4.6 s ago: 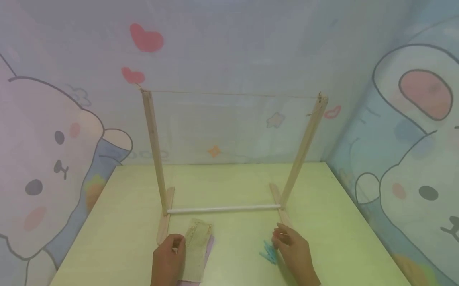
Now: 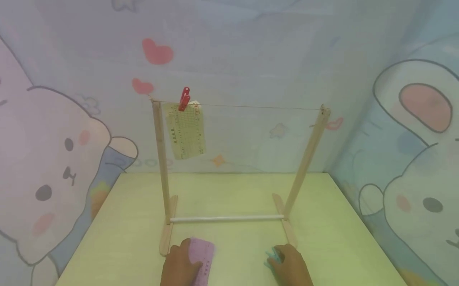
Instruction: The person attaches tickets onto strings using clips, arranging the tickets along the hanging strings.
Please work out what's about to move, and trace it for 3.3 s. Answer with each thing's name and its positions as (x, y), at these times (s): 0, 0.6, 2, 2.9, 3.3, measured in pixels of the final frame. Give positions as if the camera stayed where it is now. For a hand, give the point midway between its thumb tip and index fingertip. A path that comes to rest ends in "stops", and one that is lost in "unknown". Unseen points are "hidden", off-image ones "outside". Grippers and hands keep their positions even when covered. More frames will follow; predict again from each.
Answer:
white printed ticket: hidden hidden (194, 251) (207, 159) (214, 144)
pink ticket: (200, 261) (203, 260) (226, 269) stops
blue clip: (275, 254) (274, 254) (268, 246) (248, 143) (227, 100)
left hand: (196, 246) (194, 239) (184, 228) (195, 143) (202, 126)
right hand: (267, 247) (264, 244) (262, 238) (250, 142) (233, 100)

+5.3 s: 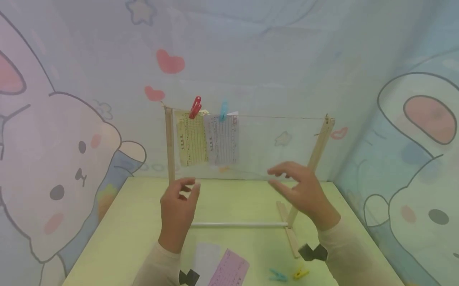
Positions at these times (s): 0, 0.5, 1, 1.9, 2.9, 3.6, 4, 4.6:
plain white ticket: (206, 263) (209, 260) (211, 260) (209, 256) (211, 247) (230, 188) (244, 149) (247, 147)
blue clip: (278, 276) (278, 276) (277, 271) (278, 261) (275, 255) (276, 185) (270, 125) (253, 109)
left hand: (198, 181) (206, 247) (209, 254) (200, 239) (201, 237) (218, 183) (230, 149) (233, 143)
right hand: (265, 176) (266, 264) (262, 264) (266, 251) (269, 246) (278, 182) (271, 124) (255, 106)

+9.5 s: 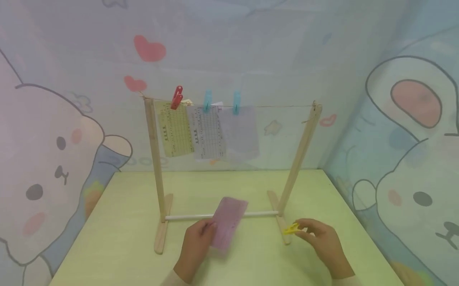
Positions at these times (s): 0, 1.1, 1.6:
pink ticket: (227, 224) (269, 143) (268, 141)
yellow clip: (292, 229) (277, 99) (275, 104)
left hand: (216, 218) (259, 149) (258, 146)
right hand: (290, 220) (280, 95) (275, 100)

